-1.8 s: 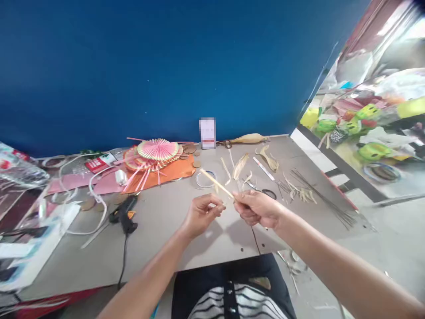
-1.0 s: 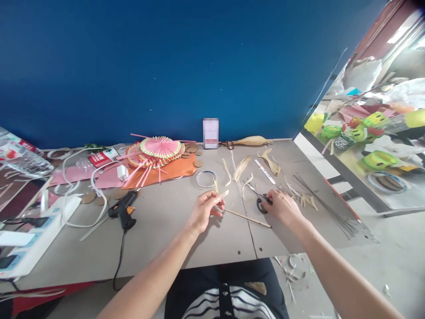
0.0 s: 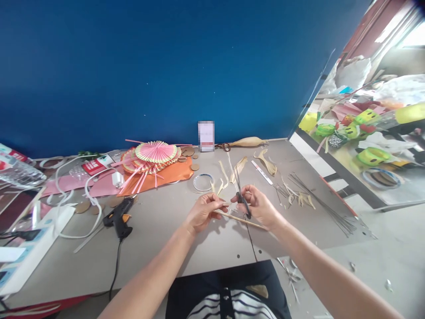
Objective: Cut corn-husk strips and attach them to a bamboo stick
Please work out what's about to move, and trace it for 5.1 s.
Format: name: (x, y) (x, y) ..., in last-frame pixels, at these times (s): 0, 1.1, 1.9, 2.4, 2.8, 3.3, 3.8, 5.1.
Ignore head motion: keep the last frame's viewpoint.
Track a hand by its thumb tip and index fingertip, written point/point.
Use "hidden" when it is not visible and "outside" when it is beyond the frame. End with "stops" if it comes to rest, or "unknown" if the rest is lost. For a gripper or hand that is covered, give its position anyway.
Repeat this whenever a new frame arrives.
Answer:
black-handled scissors: (240, 195) (238, 196) (234, 198) (236, 199) (247, 194) (244, 194) (248, 194) (259, 206)
pale corn-husk strip: (224, 206) (225, 210) (225, 211) (228, 212) (210, 208) (218, 206) (220, 194) (221, 191)
left hand: (224, 202)/(218, 205) (224, 196)/(224, 201) (226, 210)/(231, 213) (224, 209)/(227, 212) (212, 207)/(212, 212) (222, 219)/(226, 206) (219, 201)/(219, 203) (221, 200)/(221, 198)
right hand: (238, 206)/(243, 197) (233, 207)/(239, 196) (230, 208)/(237, 198) (231, 208)/(239, 198) (243, 201)/(248, 191) (241, 203)/(239, 189) (247, 196)/(242, 191) (268, 213)/(268, 213)

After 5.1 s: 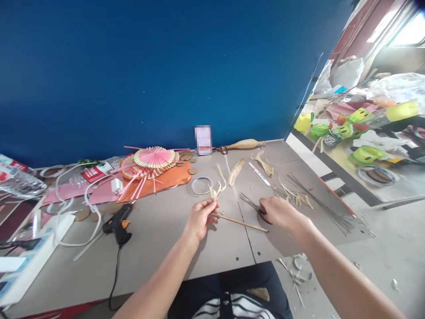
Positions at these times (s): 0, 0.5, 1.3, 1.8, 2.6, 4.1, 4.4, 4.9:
black-handled scissors: (256, 207) (255, 209) (244, 199) (244, 199) (244, 199) (254, 211) stops
pale corn-husk strip: (218, 194) (218, 196) (239, 215) (242, 217) (240, 214) (233, 215) stops
left hand: (218, 203)/(218, 200) (223, 204)/(225, 204) (240, 222)/(242, 226) (242, 223)/(244, 225) (238, 217)/(237, 218) (209, 194)/(210, 196) (212, 193)/(212, 195) (211, 197)/(209, 197)
right hand: (266, 214)/(266, 214) (263, 217)/(266, 216) (242, 214)/(248, 213) (243, 208)/(249, 212) (244, 198)/(243, 209) (261, 215)/(264, 216) (263, 217)/(265, 217) (254, 215)/(253, 214)

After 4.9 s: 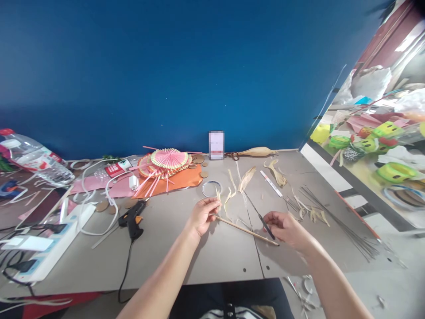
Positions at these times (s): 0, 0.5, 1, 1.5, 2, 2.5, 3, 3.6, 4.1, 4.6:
black-handled scissors: (262, 221) (249, 205) (244, 203) (240, 202) (242, 201) (237, 203) (236, 205) (234, 211) (235, 215) (243, 207)
yellowish corn-husk strip: (218, 196) (225, 202) (233, 214) (233, 212) (232, 209) (231, 211) (230, 214) (228, 215) (228, 215) (230, 208)
left hand: (221, 202)/(219, 202) (230, 207)/(228, 210) (233, 215)/(230, 210) (232, 219)/(234, 212) (233, 206)/(232, 212) (231, 204)/(228, 209) (231, 208)/(226, 212) (227, 209)/(225, 211) (226, 210)/(225, 212) (234, 213)/(233, 218)
right hand: (264, 226)/(263, 225) (240, 214)/(243, 213) (236, 207)/(244, 206) (239, 209)/(244, 205) (235, 207)/(243, 203) (230, 208)/(238, 206) (228, 213)/(237, 208) (229, 218)/(236, 214) (231, 223)/(237, 217) (234, 219)/(244, 212)

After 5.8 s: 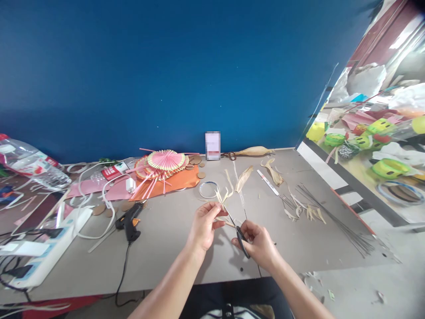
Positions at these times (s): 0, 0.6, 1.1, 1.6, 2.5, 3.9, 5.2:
black-handled scissors: (238, 232) (239, 231) (240, 231) (241, 232) (243, 232) (250, 235) (254, 237)
yellowish corn-husk strip: (219, 198) (220, 198) (221, 198) (222, 198) (224, 201) (224, 206) (219, 209)
left hand: (221, 204)/(222, 208) (222, 204)/(224, 209) (225, 204)/(225, 209) (226, 205)/(226, 209) (226, 206)/(228, 207) (227, 210)/(227, 214) (225, 210)/(226, 211)
right hand: (233, 240)/(245, 240) (234, 240)/(246, 240) (236, 239)/(247, 241) (236, 241)/(248, 241) (238, 239)/(249, 241) (245, 245)/(257, 243) (251, 246)/(264, 245)

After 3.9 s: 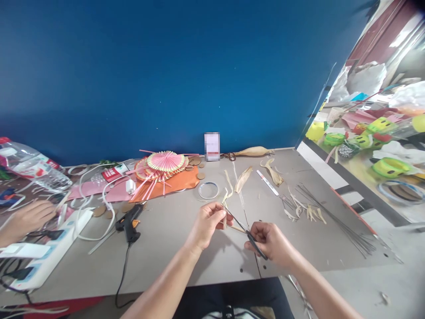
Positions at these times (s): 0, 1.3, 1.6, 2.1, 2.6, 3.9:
yellowish corn-husk strip: (223, 206) (218, 210) (219, 210) (219, 209) (222, 214) (224, 216)
left hand: (226, 211)/(226, 215) (225, 211)/(225, 212) (224, 211)/(225, 212) (225, 211)/(225, 213) (227, 215)/(225, 219) (228, 221)/(230, 221)
right hand: (245, 246)/(256, 244) (250, 247)/(264, 246) (249, 246)/(263, 247) (253, 248)/(268, 246) (258, 251)/(273, 245) (256, 249)/(271, 242)

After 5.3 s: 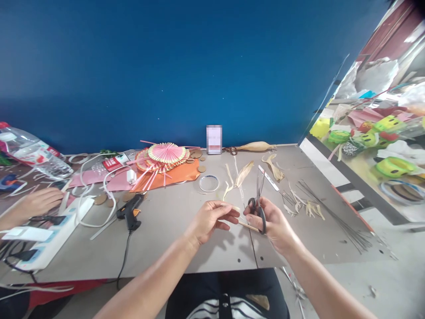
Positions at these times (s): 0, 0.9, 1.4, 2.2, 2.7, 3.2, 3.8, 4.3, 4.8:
black-handled scissors: (258, 203) (253, 191) (245, 190) (238, 215) (241, 218) (242, 218) (243, 215) (245, 213) (249, 213)
yellowish corn-husk strip: (232, 208) (236, 206) (232, 203) (222, 185) (222, 187) (222, 188) (224, 189) (225, 191) (225, 195)
left hand: (232, 205)/(237, 211) (229, 209)/(224, 212) (234, 205)/(233, 208) (224, 188)/(225, 190) (225, 190)/(225, 192) (224, 191)/(226, 194) (227, 192)/(229, 198) (228, 191)/(228, 197) (226, 197)/(225, 200)
right hand: (247, 215)/(251, 209) (246, 203)/(247, 198) (239, 205)/(241, 196) (231, 223)/(240, 222) (236, 225)/(246, 225) (236, 226)/(250, 228) (238, 221)/(249, 222) (238, 219)/(249, 221) (246, 220)/(254, 221)

